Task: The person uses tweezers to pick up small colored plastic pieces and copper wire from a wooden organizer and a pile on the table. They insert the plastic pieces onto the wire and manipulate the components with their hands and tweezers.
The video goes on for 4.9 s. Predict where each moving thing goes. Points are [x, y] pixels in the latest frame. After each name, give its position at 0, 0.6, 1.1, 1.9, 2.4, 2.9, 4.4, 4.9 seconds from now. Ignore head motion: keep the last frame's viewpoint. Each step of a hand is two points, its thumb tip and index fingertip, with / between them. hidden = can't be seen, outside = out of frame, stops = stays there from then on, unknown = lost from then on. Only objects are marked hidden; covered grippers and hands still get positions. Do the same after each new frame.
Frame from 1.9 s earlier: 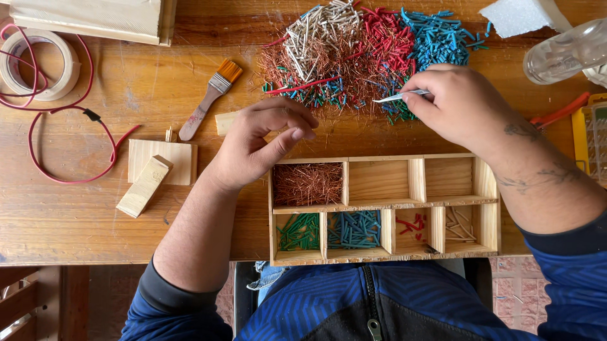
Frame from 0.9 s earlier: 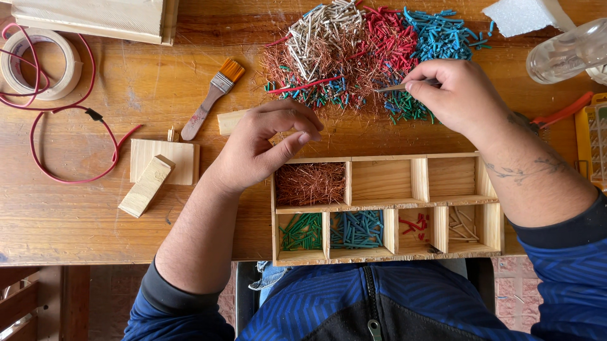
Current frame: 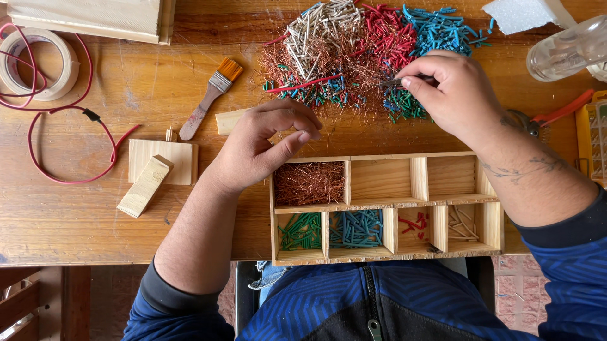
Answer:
metal tweezers: [415, 80] [424, 65] [431, 60] [387, 153] [338, 177] [342, 177] [432, 115] [427, 105]
small clump of copper wire strands: hidden [383, 71] [389, 60] [344, 159] [302, 193] [304, 193] hidden hidden
left hand: [308, 134]/[316, 139] [305, 126]/[313, 133] [302, 117]/[309, 125] [289, 102]/[298, 115] [285, 102]/[296, 115] [296, 112]/[299, 126] [307, 118]/[314, 126] [306, 118]/[313, 126]
right hand: [405, 79]/[398, 77] [422, 66]/[416, 62] [434, 59]/[429, 56] [387, 154]/[377, 154] [333, 177]/[327, 179] [338, 182]/[332, 182] [428, 117]/[426, 115] [432, 100]/[430, 101]

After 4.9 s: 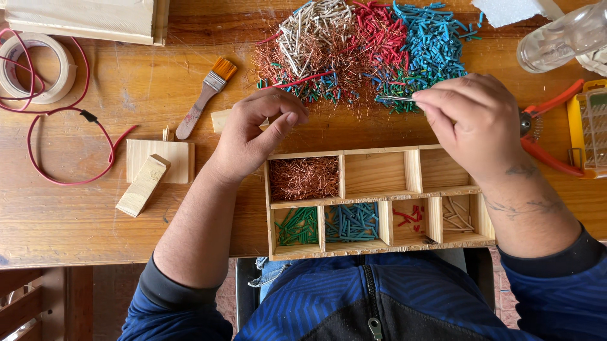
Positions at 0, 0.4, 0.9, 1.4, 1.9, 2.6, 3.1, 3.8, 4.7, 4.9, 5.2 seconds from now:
metal tweezers: [415, 99] [425, 110] [400, 116] [361, 168] [361, 202] [364, 169] [346, 178] [369, 195] [376, 179] [374, 182] [371, 182]
short green insulated wire piece: hidden [387, 120] [357, 126] [315, 179] [318, 197] [323, 180] [313, 177] [298, 173] [314, 188] stops
left hand: [295, 115]/[303, 123] [296, 114]/[304, 122] [323, 146]/[327, 125] [330, 202]/[316, 170] [317, 191]/[321, 190] [316, 186]/[321, 188] [317, 179]/[319, 174] [296, 175]/[304, 170] [313, 195]/[325, 180] stops
right hand: [420, 95]/[418, 96] [429, 107]/[430, 105] [404, 123]/[399, 110] [360, 166]/[357, 166] [351, 206]/[347, 201] [363, 183]/[341, 172] [328, 178]/[310, 176] [362, 207]/[357, 191] [360, 188]/[373, 177] [355, 191]/[368, 180] [353, 190]/[366, 181]

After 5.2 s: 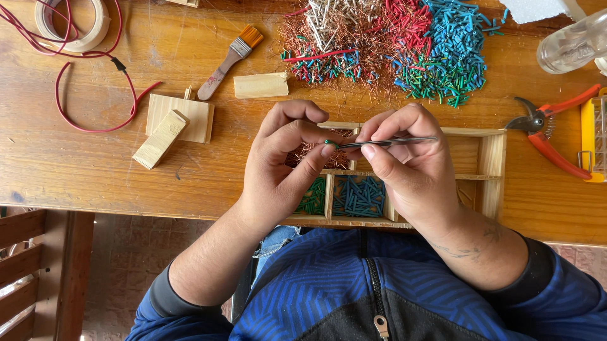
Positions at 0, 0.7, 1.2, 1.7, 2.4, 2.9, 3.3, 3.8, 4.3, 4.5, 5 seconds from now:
metal tweezers: [386, 142] [381, 141] [365, 148] [443, 113] [446, 78] [436, 81] [435, 81] [443, 79] [451, 65] [412, 101] [384, 125]
short green insulated wire piece: [329, 142] [324, 137] [312, 132] hidden hidden hidden hidden hidden hidden hidden hidden
short blue insulated wire piece: hidden hidden hidden hidden hidden hidden hidden hidden [406, 66] [361, 109] [335, 125]
left hand: [330, 147]/[340, 136] [326, 140]/[328, 136] [313, 134]/[312, 133] [311, 185]/[305, 185] [311, 183]/[319, 181] [295, 143]/[308, 141] [307, 103]/[319, 104] [327, 79]/[338, 83] [324, 92]/[328, 83] [336, 112]/[337, 90] [343, 127]/[340, 119]
right hand: [368, 149]/[382, 141] [364, 144]/[379, 143] [343, 149]/[347, 148] [419, 113]/[427, 107] [428, 84]/[429, 74] [424, 85]/[423, 79] [422, 86]/[424, 79] [427, 84]/[429, 77] [435, 70]/[439, 63] [401, 110]/[404, 102] [374, 135]/[376, 124]

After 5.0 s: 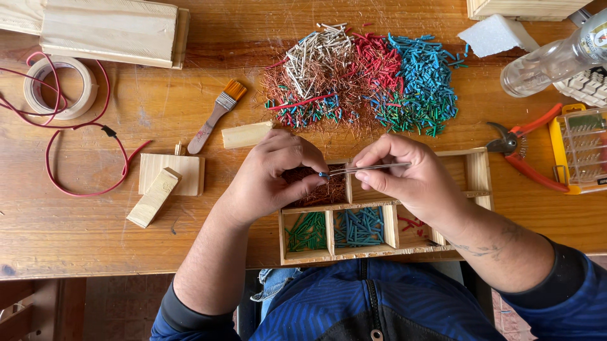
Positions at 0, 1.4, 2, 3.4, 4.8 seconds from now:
metal tweezers: [370, 168] [358, 197] [359, 197] [363, 188] [364, 197]
left hand: [331, 179]/[328, 171] [331, 182]/[325, 173] [329, 180]/[323, 173] [326, 176]/[319, 170] [320, 170]/[316, 165]
right hand: [361, 178]/[362, 167] [350, 189]/[348, 195] [350, 188]/[349, 194] [348, 190]/[353, 185] [346, 194]/[351, 196]

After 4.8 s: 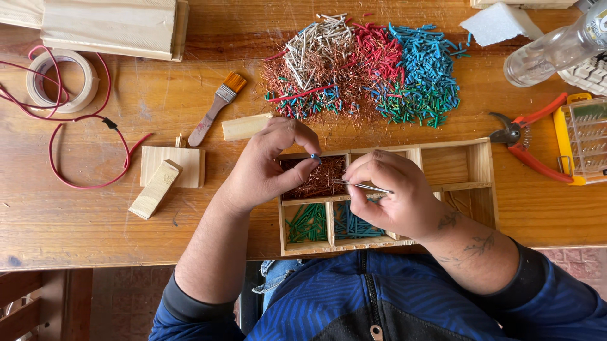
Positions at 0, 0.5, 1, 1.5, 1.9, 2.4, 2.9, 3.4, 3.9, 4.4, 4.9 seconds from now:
metal tweezers: [364, 187] [374, 183] [372, 188] [371, 184] [368, 185] [378, 178] [374, 176] [376, 171] [370, 181] [386, 180] [380, 176]
short blue insulated wire piece: [315, 156] [325, 172] [327, 174] [331, 176] stops
left hand: [319, 160]/[316, 154] [331, 174]/[325, 168] [332, 177]/[328, 169] [334, 178]/[328, 173] [336, 177]/[329, 172] [336, 177]/[332, 171] [335, 176]/[330, 171] [336, 177]/[331, 173] [335, 177]/[329, 174] [337, 180]/[330, 175] [329, 174]/[329, 166]
right hand: [346, 184]/[351, 186] [363, 183]/[356, 177] [350, 186]/[350, 184] [351, 183]/[349, 183] [347, 182]/[344, 182] [354, 178]/[358, 177] [352, 177]/[354, 174] [353, 173]/[355, 171] [348, 179]/[347, 179] [357, 180]/[356, 178] [354, 177]/[357, 172]

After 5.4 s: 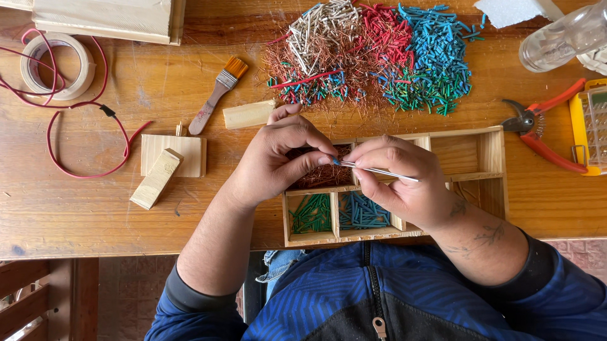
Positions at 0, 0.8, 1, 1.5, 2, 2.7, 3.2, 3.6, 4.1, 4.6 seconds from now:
metal tweezers: [379, 171] [390, 156] [390, 155] [389, 145] [392, 150] [386, 158] [377, 166] [377, 167] [374, 171] [378, 165]
right hand: [351, 169]/[354, 166] [364, 161]/[369, 155] [363, 162]/[370, 154] [365, 153]/[369, 149] [365, 156]/[373, 149] [356, 161]/[364, 155] [350, 169]/[358, 163] [349, 170]/[350, 164] [349, 173]/[346, 169] [351, 172]/[351, 171]

